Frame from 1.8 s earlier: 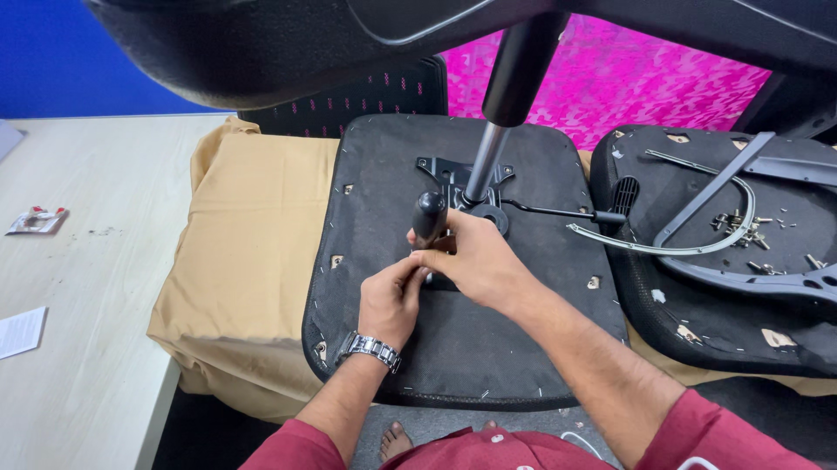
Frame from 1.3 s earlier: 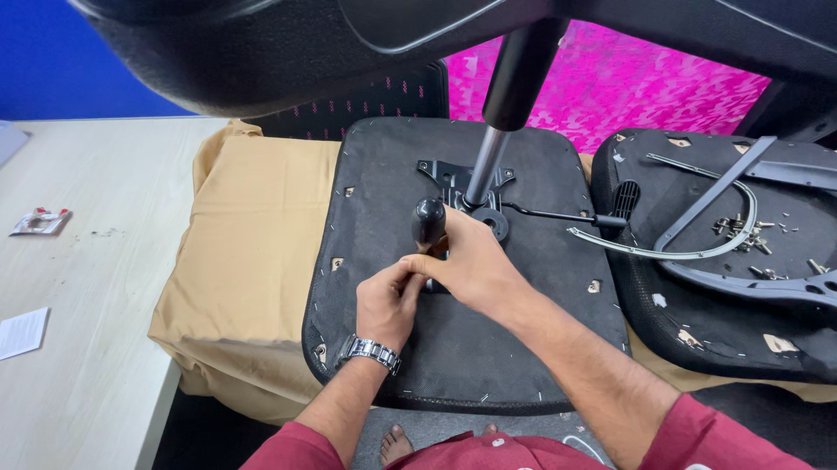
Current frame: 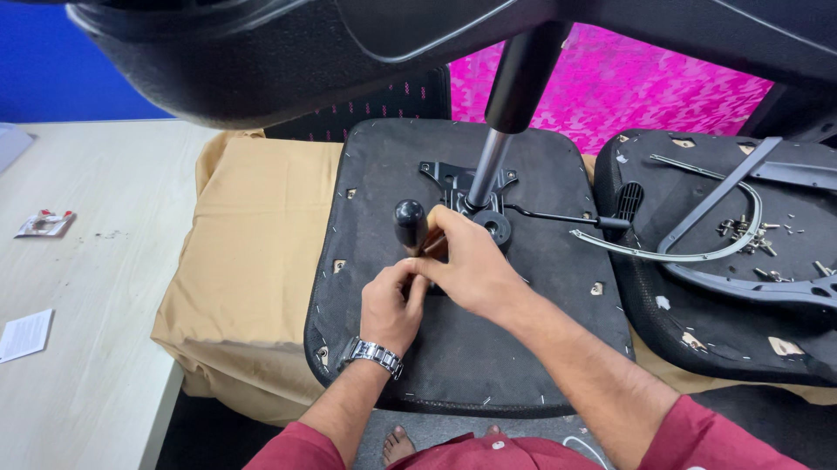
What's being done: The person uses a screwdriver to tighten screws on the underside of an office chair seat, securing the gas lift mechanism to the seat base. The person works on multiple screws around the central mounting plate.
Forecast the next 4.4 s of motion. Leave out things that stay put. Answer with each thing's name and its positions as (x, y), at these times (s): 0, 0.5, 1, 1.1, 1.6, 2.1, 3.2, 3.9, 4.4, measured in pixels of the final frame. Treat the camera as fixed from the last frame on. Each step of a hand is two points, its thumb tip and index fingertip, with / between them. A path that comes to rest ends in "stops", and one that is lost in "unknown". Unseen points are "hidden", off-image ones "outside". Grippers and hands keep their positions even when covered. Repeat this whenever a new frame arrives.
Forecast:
black-handled screwdriver: (411, 231) (415, 242) (420, 233) (428, 230) (426, 242) (427, 235) (414, 237) (412, 237) (428, 235)
right hand: (412, 261)/(420, 245) (406, 278)/(419, 257) (405, 265)/(398, 247) (409, 263)/(420, 246) (405, 275)/(413, 254) (412, 269)/(407, 257) (407, 272)/(400, 252) (408, 271)/(399, 247) (410, 267)/(429, 245)

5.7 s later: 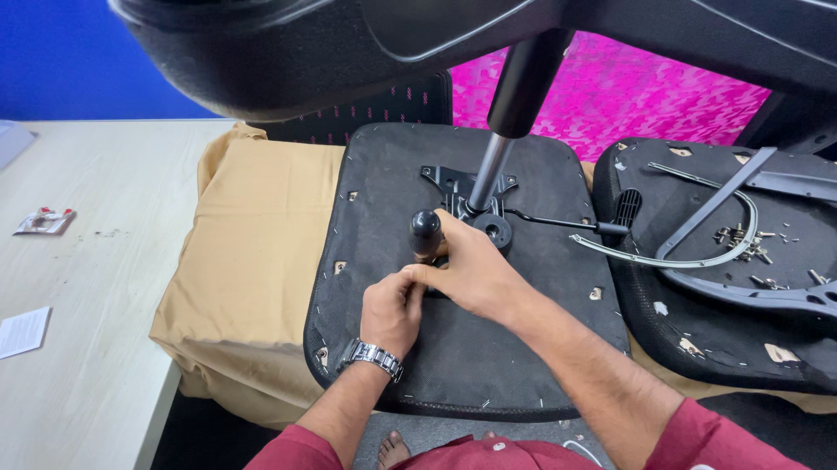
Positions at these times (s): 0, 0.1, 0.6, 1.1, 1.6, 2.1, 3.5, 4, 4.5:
right hand: (411, 271)/(424, 249) (409, 268)/(402, 247) (415, 260)/(422, 243) (413, 268)/(427, 250) (407, 278)/(409, 254) (409, 266)/(404, 250) (412, 272)/(429, 256) (410, 275)/(415, 247) (416, 264)/(415, 246)

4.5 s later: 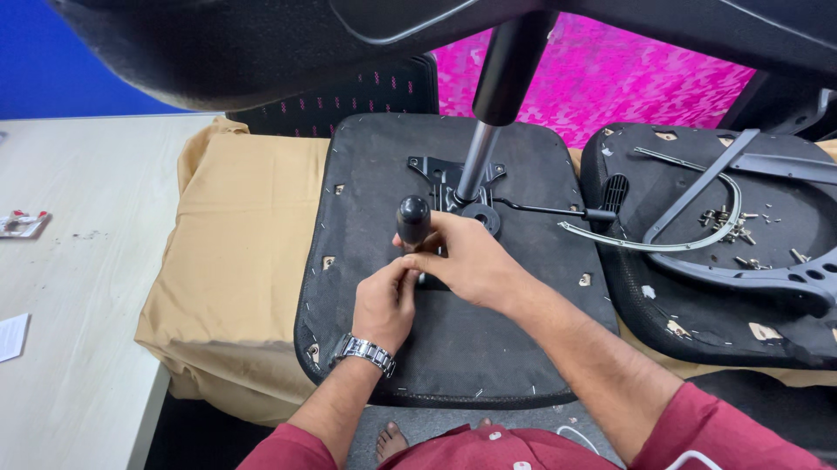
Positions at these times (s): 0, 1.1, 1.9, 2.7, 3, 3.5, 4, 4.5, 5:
black-handled screwdriver: (413, 226) (413, 230) (412, 238) (417, 237) (418, 227) (413, 236) (425, 227) stops
right hand: (405, 261)/(403, 242) (403, 265)/(396, 244) (401, 268)/(395, 254) (404, 268)/(398, 255) (404, 270)/(400, 245) (407, 265)/(401, 250) (409, 260)/(410, 250) (407, 267)/(422, 250) (406, 266)/(422, 248)

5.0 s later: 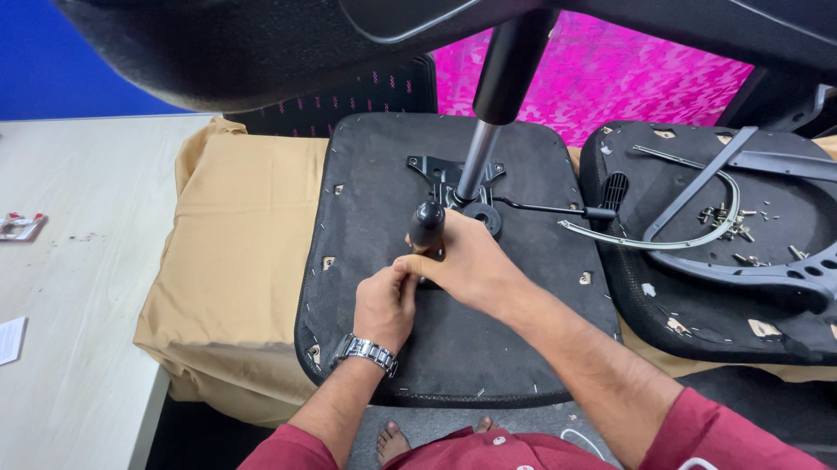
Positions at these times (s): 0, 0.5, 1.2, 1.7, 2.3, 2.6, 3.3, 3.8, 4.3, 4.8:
black-handled screwdriver: (426, 230) (411, 232) (416, 230) (412, 227) (407, 229) (417, 228) (418, 226) (407, 225) (414, 231) (419, 228)
right hand: (403, 263)/(419, 246) (399, 271)/(394, 236) (402, 270)/(417, 253) (396, 265)/(392, 236) (400, 264)/(415, 242) (402, 263)/(401, 254) (403, 263)/(400, 235) (402, 258)/(395, 237) (403, 263)/(407, 248) (403, 263)/(419, 243)

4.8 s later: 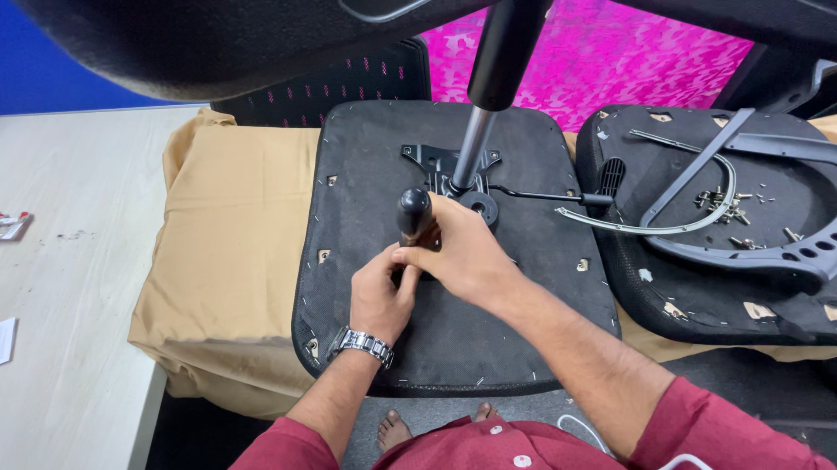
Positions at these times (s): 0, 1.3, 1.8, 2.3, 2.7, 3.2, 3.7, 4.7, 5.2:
left hand: (413, 262)/(410, 246) (412, 261)/(409, 260) (418, 266)/(409, 259) (412, 265)/(410, 259) (410, 260)/(404, 263) (411, 259)/(412, 256) (410, 258)/(407, 258) (410, 260)/(409, 257) (417, 262)/(414, 251)
right hand: (398, 254)/(413, 233) (400, 249)/(397, 229) (397, 245)/(409, 230) (398, 258)/(430, 240) (398, 254)/(423, 234) (395, 258)/(400, 223) (401, 251)/(394, 225) (401, 249)/(392, 230) (400, 243)/(398, 222)

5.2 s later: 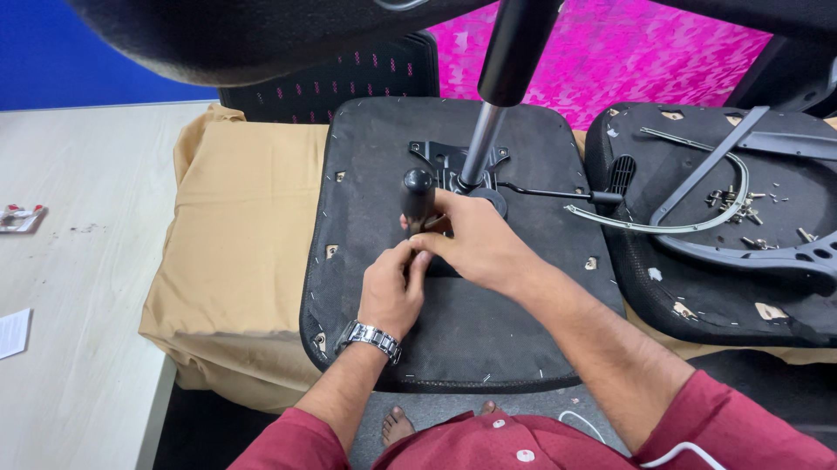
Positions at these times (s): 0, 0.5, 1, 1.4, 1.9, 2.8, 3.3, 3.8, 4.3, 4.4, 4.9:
black-handled screwdriver: (417, 204) (403, 212) (423, 214) (427, 211) (416, 217) (416, 213) (428, 218) (416, 206) (491, 203) (543, 195) (587, 219)
left hand: (423, 258)/(420, 248) (423, 256)/(415, 255) (424, 260)/(418, 249) (420, 259)/(416, 256) (417, 258)/(414, 248) (414, 254)/(413, 245) (415, 257)/(417, 247) (415, 256)/(417, 249) (434, 273)/(435, 252) (431, 277)/(431, 253) (503, 276)/(509, 266)
right hand: (407, 239)/(404, 218) (409, 240)/(404, 221) (408, 247)/(424, 232) (403, 251)/(418, 231) (403, 251)/(418, 232) (406, 249)/(419, 228) (401, 258)/(405, 233) (406, 245)/(399, 223) (460, 234)/(466, 225) (502, 222)/(508, 214) (547, 234)/(558, 230)

